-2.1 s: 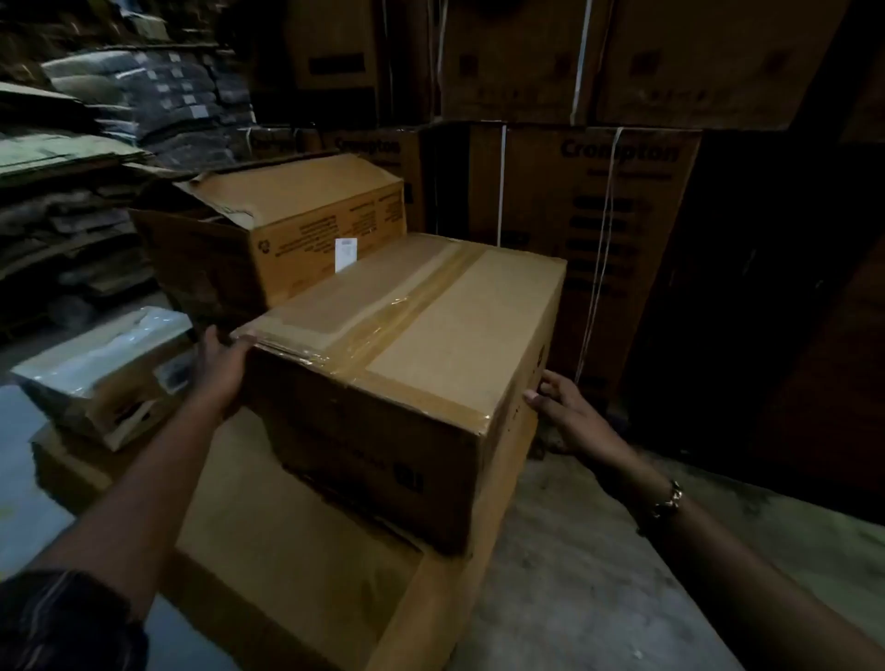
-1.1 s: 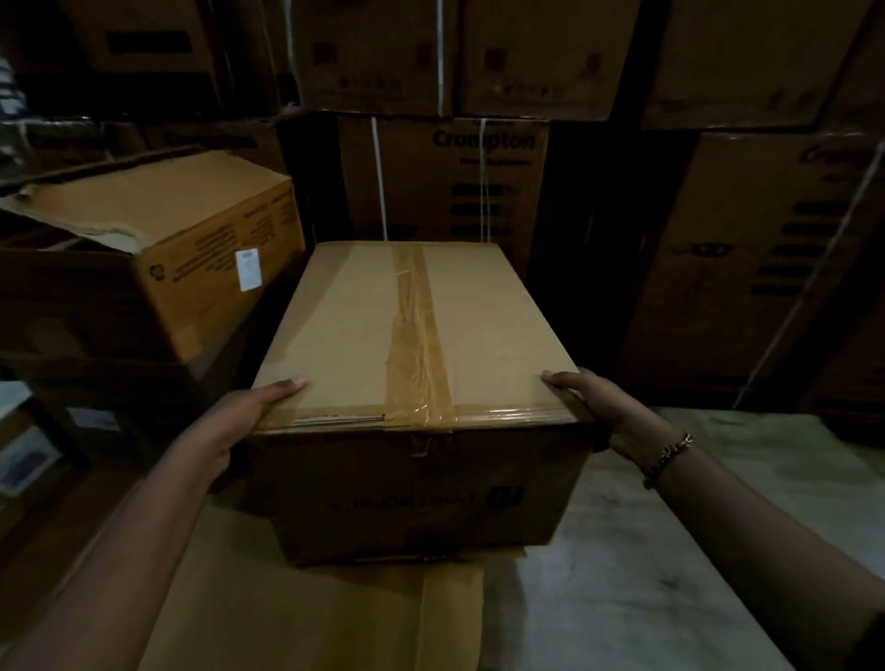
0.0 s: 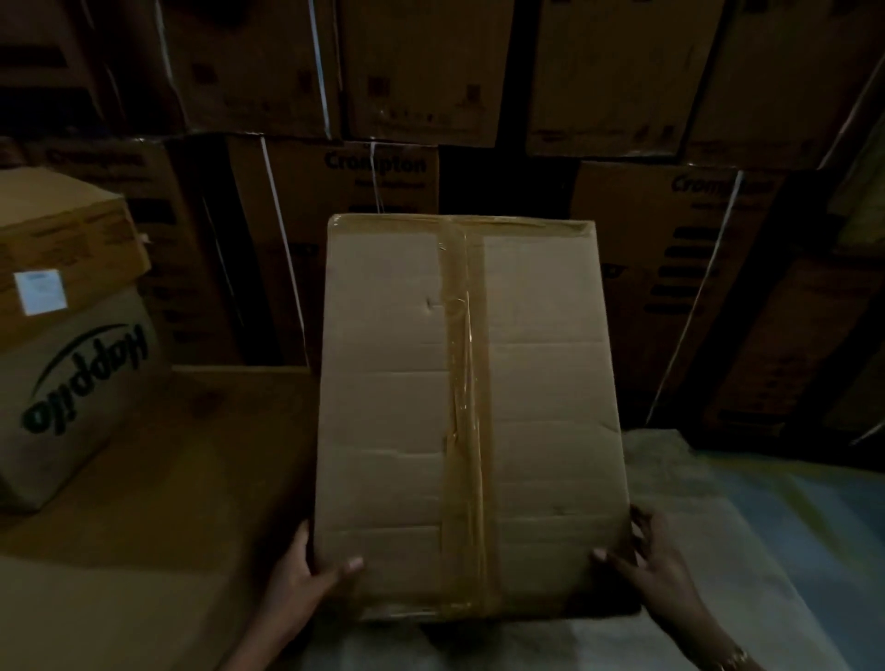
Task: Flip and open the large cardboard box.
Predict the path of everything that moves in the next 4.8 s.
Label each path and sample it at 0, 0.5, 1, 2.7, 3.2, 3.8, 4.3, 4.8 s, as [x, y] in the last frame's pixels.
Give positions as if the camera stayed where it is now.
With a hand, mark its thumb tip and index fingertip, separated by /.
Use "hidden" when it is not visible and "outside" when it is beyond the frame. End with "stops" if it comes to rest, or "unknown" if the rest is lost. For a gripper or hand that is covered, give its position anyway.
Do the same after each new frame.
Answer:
large brown cardboard box: [467, 415] [471, 405] [452, 489] [537, 526] [528, 523] [518, 519] [586, 523] [764, 521]
left hand: [372, 557]/[330, 517] [354, 561]/[328, 523] [197, 350]/[286, 374] [459, 617]/[381, 523] unknown
right hand: [589, 549]/[619, 506] [585, 558]/[598, 512] [771, 389]/[666, 392] [618, 614]/[623, 505] unknown

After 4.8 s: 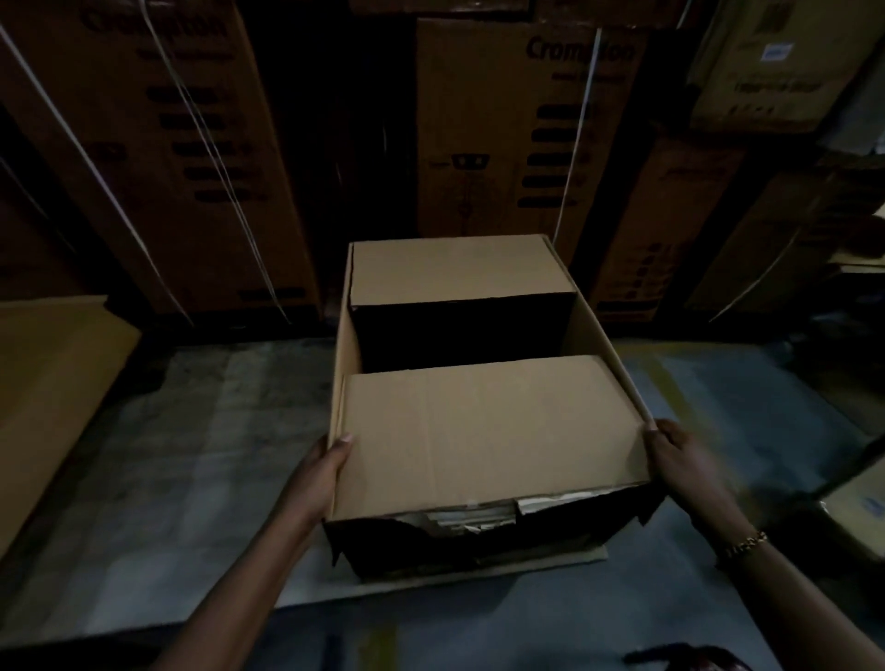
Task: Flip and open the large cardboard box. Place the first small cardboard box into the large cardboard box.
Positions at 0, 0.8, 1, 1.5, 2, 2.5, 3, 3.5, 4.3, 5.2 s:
large brown cardboard box: [477, 408] [488, 413] [495, 416] [480, 440] [486, 439] [473, 406] [460, 352] [456, 385] [484, 429] [504, 448]
left hand: [350, 434]/[353, 436] [332, 403]/[348, 410] [297, 404]/[328, 409] [403, 582]/[372, 512] [413, 576]/[373, 533] [437, 373]/[411, 331] [387, 263]/[364, 215] [385, 281]/[372, 246] [349, 483]/[320, 460] [348, 478]/[297, 468]
right hand: [652, 424]/[641, 436] [576, 346]/[584, 347] [638, 274]/[637, 308] [636, 533]/[624, 469] [633, 534]/[663, 509] [509, 352]/[526, 325] [515, 242]/[526, 205] [508, 271]/[518, 241] [637, 444]/[640, 402] [639, 429]/[662, 393]

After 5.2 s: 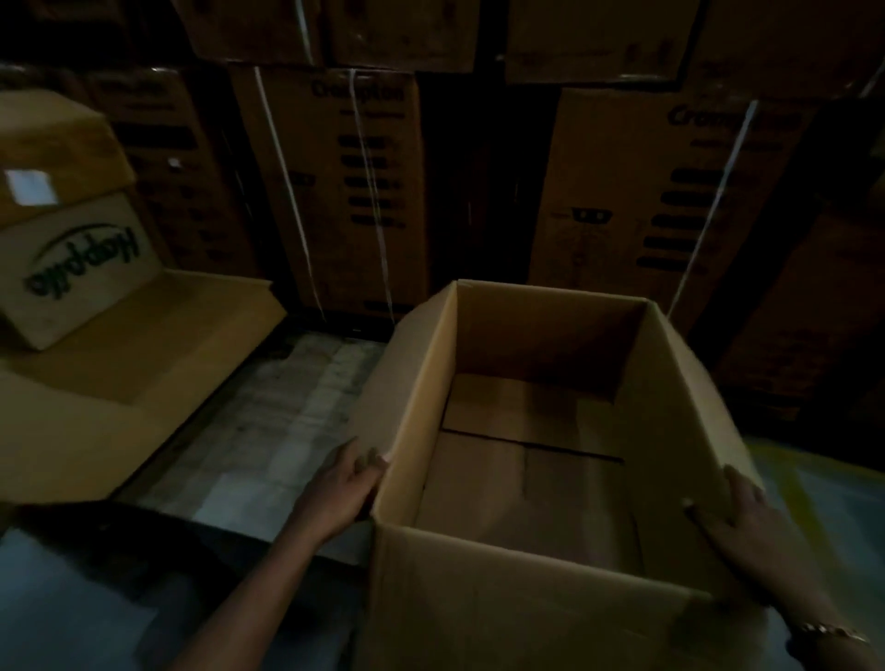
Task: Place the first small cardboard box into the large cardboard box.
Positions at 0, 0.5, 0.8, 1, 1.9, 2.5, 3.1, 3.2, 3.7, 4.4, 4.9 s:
small orange-brown box with torn flap: [58, 155] [58, 155] [58, 155] [58, 155] outside outside outside outside [5, 124] [315, 161] [485, 191]
left hand: [390, 446]/[359, 432] [42, 377]/[46, 368] outside outside outside outside outside outside outside [149, 213]/[178, 190] [324, 197]/[350, 192]
right hand: [680, 494]/[726, 471] [362, 353]/[398, 311] [136, 306]/[200, 273] [48, 269]/[129, 245] outside outside outside outside outside/[51, 146] [269, 233]/[318, 190] [493, 226]/[554, 197]

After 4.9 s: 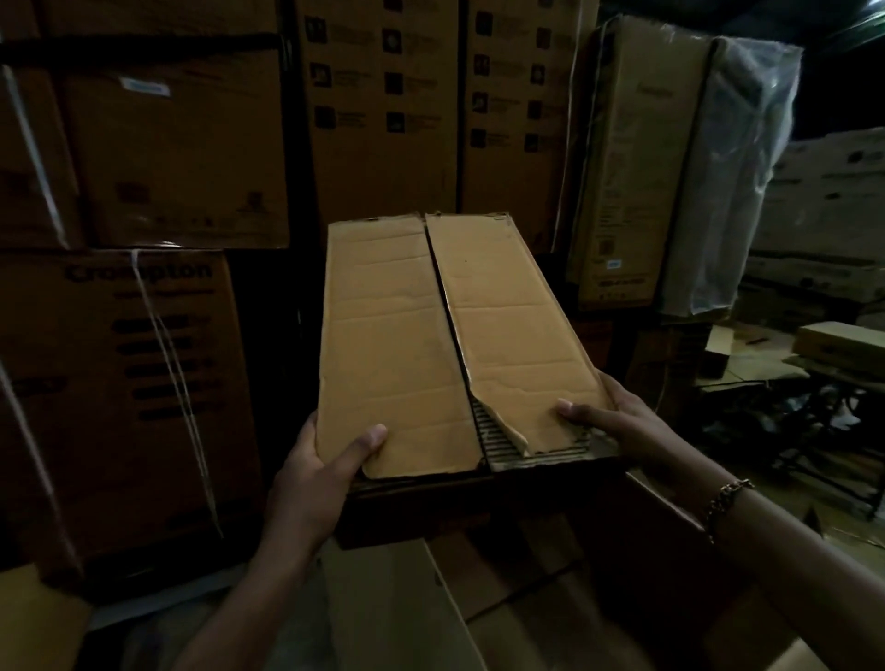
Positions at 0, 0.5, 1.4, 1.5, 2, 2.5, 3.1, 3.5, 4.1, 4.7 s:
small orange-brown box with torn flap: [459, 367] [628, 410] [611, 546] [606, 561] [605, 579] [631, 569] [636, 578] [624, 580] [664, 573] [646, 571]
left hand: [379, 430]/[345, 407] [550, 472]/[494, 456] [596, 637]/[529, 628] [599, 656]/[536, 644] [617, 645]/[534, 601] [511, 638]/[482, 635] [509, 665]/[481, 589] [575, 631]/[531, 622] outside/[559, 647] outside/[590, 632]
right hand: [559, 406]/[573, 367] [678, 421]/[649, 391] [663, 581]/[653, 564] [661, 595]/[657, 576] [610, 606]/[598, 548] [691, 538]/[680, 522] [687, 545]/[656, 510] [638, 556]/[658, 572] [744, 606]/[693, 564] [665, 569]/[645, 562]

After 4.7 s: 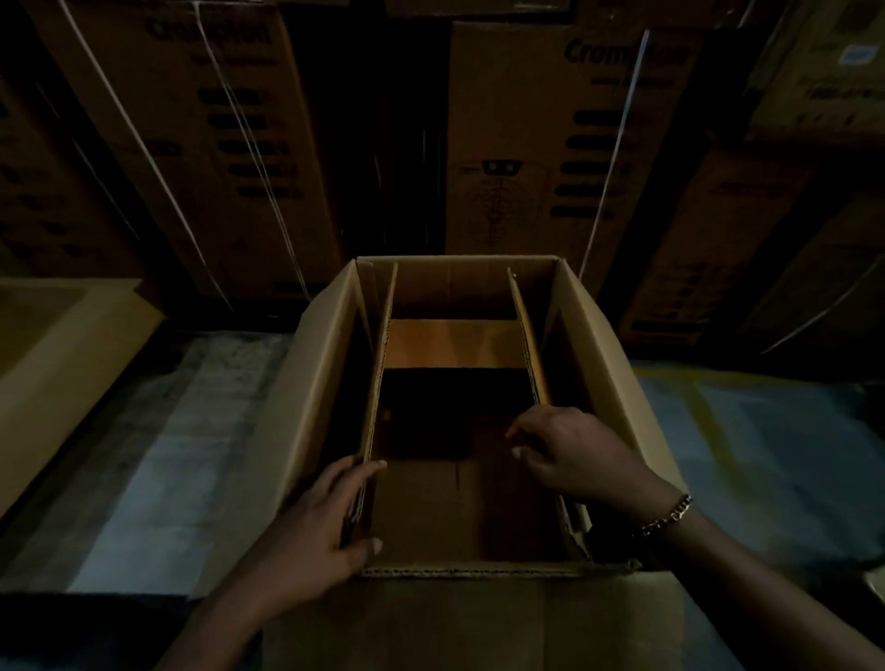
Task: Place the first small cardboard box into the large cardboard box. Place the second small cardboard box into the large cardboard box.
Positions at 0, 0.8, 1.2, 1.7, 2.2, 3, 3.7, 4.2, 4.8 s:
small orange-brown box with torn flap: [463, 436] [455, 433] [461, 424] [459, 402] [460, 400] [464, 404] [398, 426] hidden hidden
left hand: [384, 544]/[385, 460] [391, 340]/[379, 303] [391, 328]/[384, 310] [375, 327]/[369, 301] [376, 327]/[373, 306] [371, 310]/[344, 287] outside outside outside
right hand: [513, 446]/[503, 433] [481, 361]/[485, 359] [483, 341]/[490, 338] [498, 273]/[517, 266] [513, 270]/[535, 256] [549, 336]/[575, 302] [224, 290]/[279, 240] outside outside

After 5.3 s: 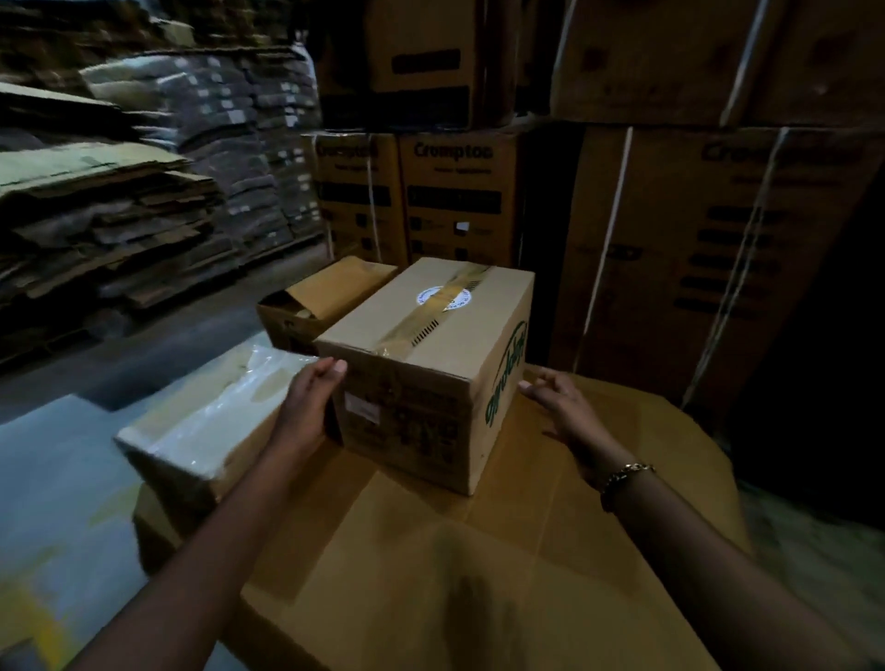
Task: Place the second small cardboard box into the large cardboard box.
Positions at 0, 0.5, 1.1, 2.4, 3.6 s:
small Happilo cardboard box: [429, 371] [437, 369] [501, 441] [520, 416] [526, 439]
left hand: [342, 367]/[345, 367] [342, 330]/[349, 343] [411, 398]/[404, 402] [394, 283]/[417, 322] [427, 393]/[433, 411]
right hand: [522, 385]/[535, 367] [487, 368]/[501, 367] [569, 439]/[585, 458] [593, 319]/[597, 360] [567, 435]/[577, 464]

